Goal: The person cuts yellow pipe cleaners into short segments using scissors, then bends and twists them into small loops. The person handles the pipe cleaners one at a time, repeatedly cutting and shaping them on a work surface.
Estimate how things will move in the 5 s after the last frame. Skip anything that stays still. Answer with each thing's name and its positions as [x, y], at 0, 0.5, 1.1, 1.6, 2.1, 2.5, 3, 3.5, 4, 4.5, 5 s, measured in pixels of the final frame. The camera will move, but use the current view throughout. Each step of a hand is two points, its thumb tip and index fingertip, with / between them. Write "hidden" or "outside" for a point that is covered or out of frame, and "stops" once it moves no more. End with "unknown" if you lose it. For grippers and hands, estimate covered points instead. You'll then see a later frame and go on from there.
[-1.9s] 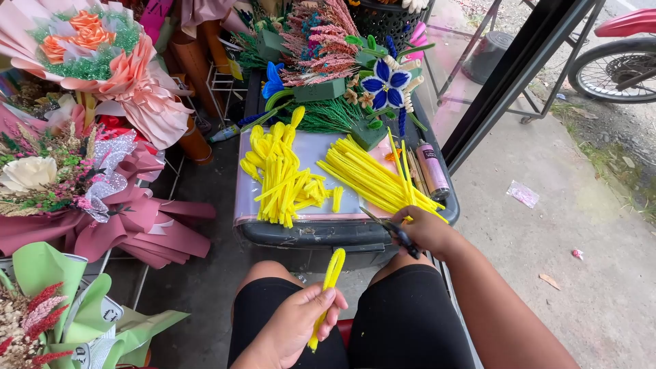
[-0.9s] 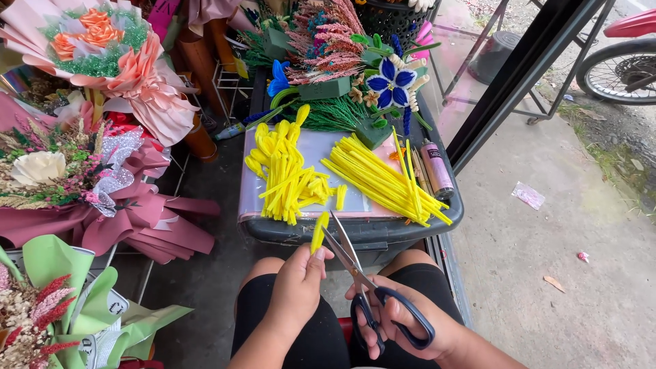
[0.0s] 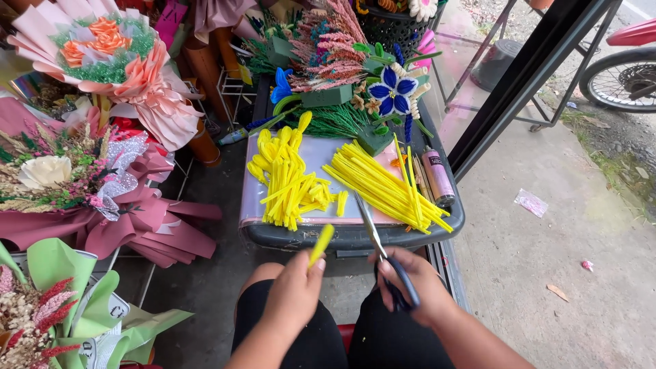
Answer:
dark-handled scissors: [383, 254] [379, 222] stops
yellow pipe cleaner: [320, 248] [281, 184] hidden hidden hidden hidden hidden hidden hidden hidden hidden
yellow pipe cleaner: [414, 187] [414, 187] [414, 180] [433, 181] [327, 247] [305, 279] [340, 298] [362, 250] [365, 260] [374, 277] [397, 246]
left hand: [321, 262]/[320, 260] [278, 196]/[275, 184] [270, 206]/[270, 192] [237, 249]/[247, 234] [317, 263]/[305, 240] [303, 289]/[293, 284] [313, 318]/[313, 314] [339, 261]/[354, 254] [350, 279]/[364, 266] [362, 287]/[368, 262] [364, 294]/[359, 296]
right hand: [379, 264]/[369, 264] [378, 237]/[380, 218] [415, 215]/[426, 197] [448, 208]/[448, 199] [410, 290]/[404, 290] [404, 295]/[402, 301] [406, 285]/[398, 286] [347, 309]/[344, 304] [355, 289]/[353, 286] [350, 299]/[347, 297] [360, 286]/[360, 286]

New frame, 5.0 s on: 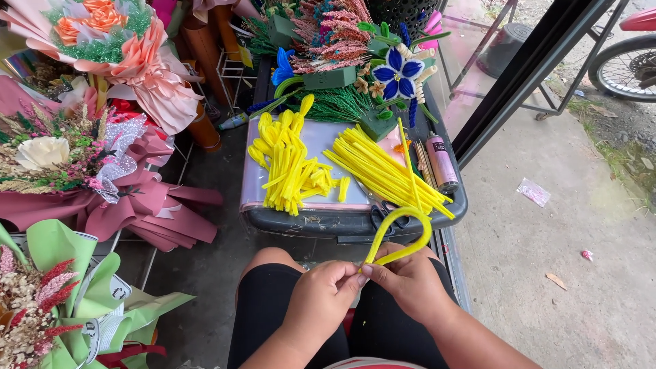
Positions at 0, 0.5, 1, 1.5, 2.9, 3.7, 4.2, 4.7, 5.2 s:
dark-handled scissors: [379, 210] [379, 210] [379, 210] [379, 210] [379, 210] [379, 210] [370, 209] [372, 218] [397, 217]
yellow pipe cleaner: [402, 228] [370, 233] [366, 234] [390, 248] [391, 298] [339, 266] [336, 262] [327, 258] [317, 253]
left hand: [365, 277]/[361, 279] [370, 293]/[369, 295] [368, 294]/[370, 294] [376, 309]/[378, 310] [370, 355]/[365, 353] [339, 272]/[357, 287] [337, 270]/[355, 281] [326, 265]/[348, 273] [319, 259]/[340, 267]
right hand: [362, 269]/[362, 269] [359, 279]/[356, 277] [360, 273]/[356, 274] [380, 297]/[363, 292] [416, 266]/[401, 268] [384, 224]/[387, 208] [365, 238]/[377, 210] [380, 235]/[382, 222] [387, 229]/[402, 217]

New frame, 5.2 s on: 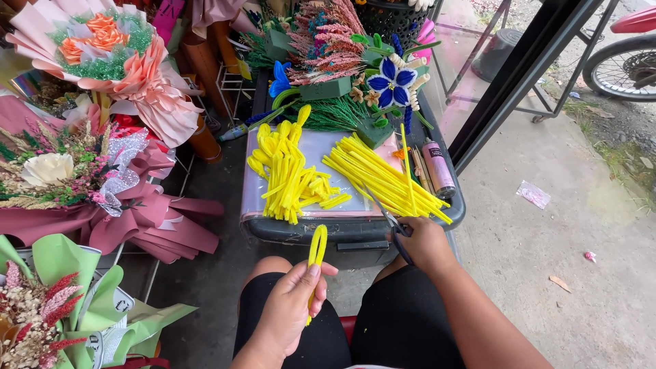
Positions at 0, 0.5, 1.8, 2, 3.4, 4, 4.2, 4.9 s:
dark-handled scissors: [394, 223] [344, 288] [374, 223] [374, 209] [388, 215] stops
yellow pipe cleaner: [315, 261] [299, 240] [305, 256] [303, 252] hidden hidden hidden hidden
yellow pipe cleaner: hidden hidden hidden hidden [377, 175] [353, 210] [340, 206] [383, 211]
left hand: [317, 267]/[337, 274] [298, 253]/[314, 253] [311, 267]/[305, 262] [306, 265]/[307, 259] [287, 225]/[290, 207] [314, 226]/[314, 226] [326, 230]/[341, 227] [362, 253]/[366, 247]
right hand: [385, 235]/[400, 223] [365, 302]/[333, 301] [362, 240]/[377, 229] [377, 232]/[386, 224] [415, 186]/[418, 181] [401, 208]/[399, 206] [370, 241]/[372, 241] [367, 239]/[362, 236]

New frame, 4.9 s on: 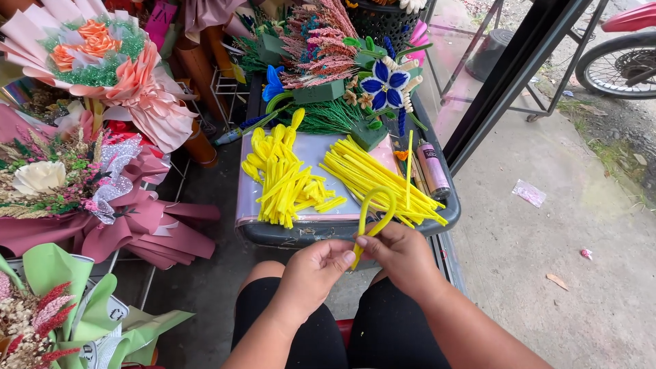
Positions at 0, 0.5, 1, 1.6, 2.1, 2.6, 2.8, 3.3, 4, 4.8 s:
dark-handled scissors: [375, 217] [375, 217] [375, 217] [375, 217] [375, 217] [375, 217] [375, 217] [375, 217] [369, 217] [363, 252]
yellow pipe cleaner: [374, 213] [361, 212] [360, 212] [358, 218] [384, 234] [388, 265] [391, 267] [362, 292] [331, 266] [309, 234]
left hand: [353, 256]/[358, 250] [358, 260]/[357, 265] [358, 265]/[357, 269] [362, 273]/[361, 274] [373, 292]/[376, 292] [373, 313]/[373, 313] [372, 317]/[371, 319] [366, 308]/[382, 309] [333, 266]/[350, 279] [310, 246]/[329, 253]
right hand: [359, 242]/[354, 239] [359, 239]/[353, 234] [363, 237]/[355, 233] [365, 265]/[353, 244] [373, 273]/[364, 274] [403, 246]/[392, 247] [413, 238]/[401, 240] [378, 262]/[369, 268] [381, 223]/[375, 212] [376, 282]/[349, 258]

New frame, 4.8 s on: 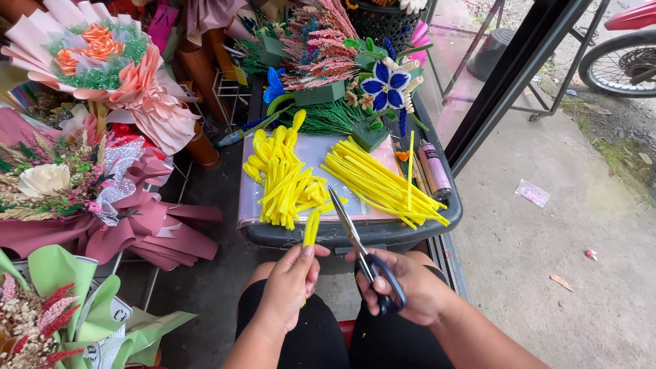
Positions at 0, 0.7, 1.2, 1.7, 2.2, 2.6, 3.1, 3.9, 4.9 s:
dark-handled scissors: [362, 254] [321, 278] [344, 256] [364, 234] [358, 208] [368, 221] stops
yellow pipe cleaner: [310, 236] [298, 232] [334, 245] [307, 247] [291, 229] [274, 160] hidden hidden hidden
yellow pipe cleaner: hidden hidden hidden hidden hidden hidden hidden [359, 205] [376, 228]
left hand: [311, 248]/[330, 254] [297, 246]/[315, 247] [332, 264]/[338, 268] [309, 257]/[318, 257] [290, 250]/[300, 234] [283, 180]/[270, 162] [271, 222]/[270, 207] [331, 234]/[347, 243] [374, 271]/[385, 271]
right hand: [376, 284]/[349, 259] [384, 295]/[332, 292] [389, 261]/[347, 274] [366, 241]/[361, 239] [366, 225]/[374, 209] [380, 220]/[384, 206] [395, 197]/[396, 195] [366, 215]/[359, 226] [361, 217]/[357, 210]

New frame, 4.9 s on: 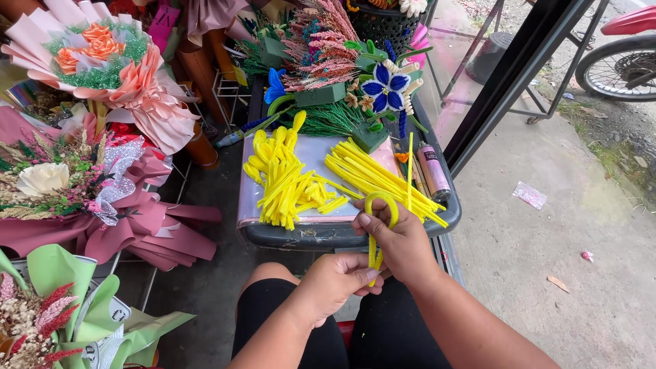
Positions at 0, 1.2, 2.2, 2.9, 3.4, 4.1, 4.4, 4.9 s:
yellow pipe cleaner: [378, 228] [335, 214] [340, 195] [339, 207] [337, 211] [405, 250] [409, 245] [401, 267]
left hand: [376, 270]/[386, 269] [357, 254]/[362, 256] [339, 244]/[340, 233] [358, 262]/[361, 259] [361, 267]/[363, 264] [385, 308]/[387, 304] [387, 305]/[390, 304] [378, 317]/[377, 322]
right hand: [363, 217]/[360, 209] [358, 278]/[351, 246] [355, 272]/[353, 239] [354, 274]/[350, 244] [353, 278]/[350, 248] [397, 299]/[372, 287] [395, 285]/[383, 282] [417, 260]/[404, 262]

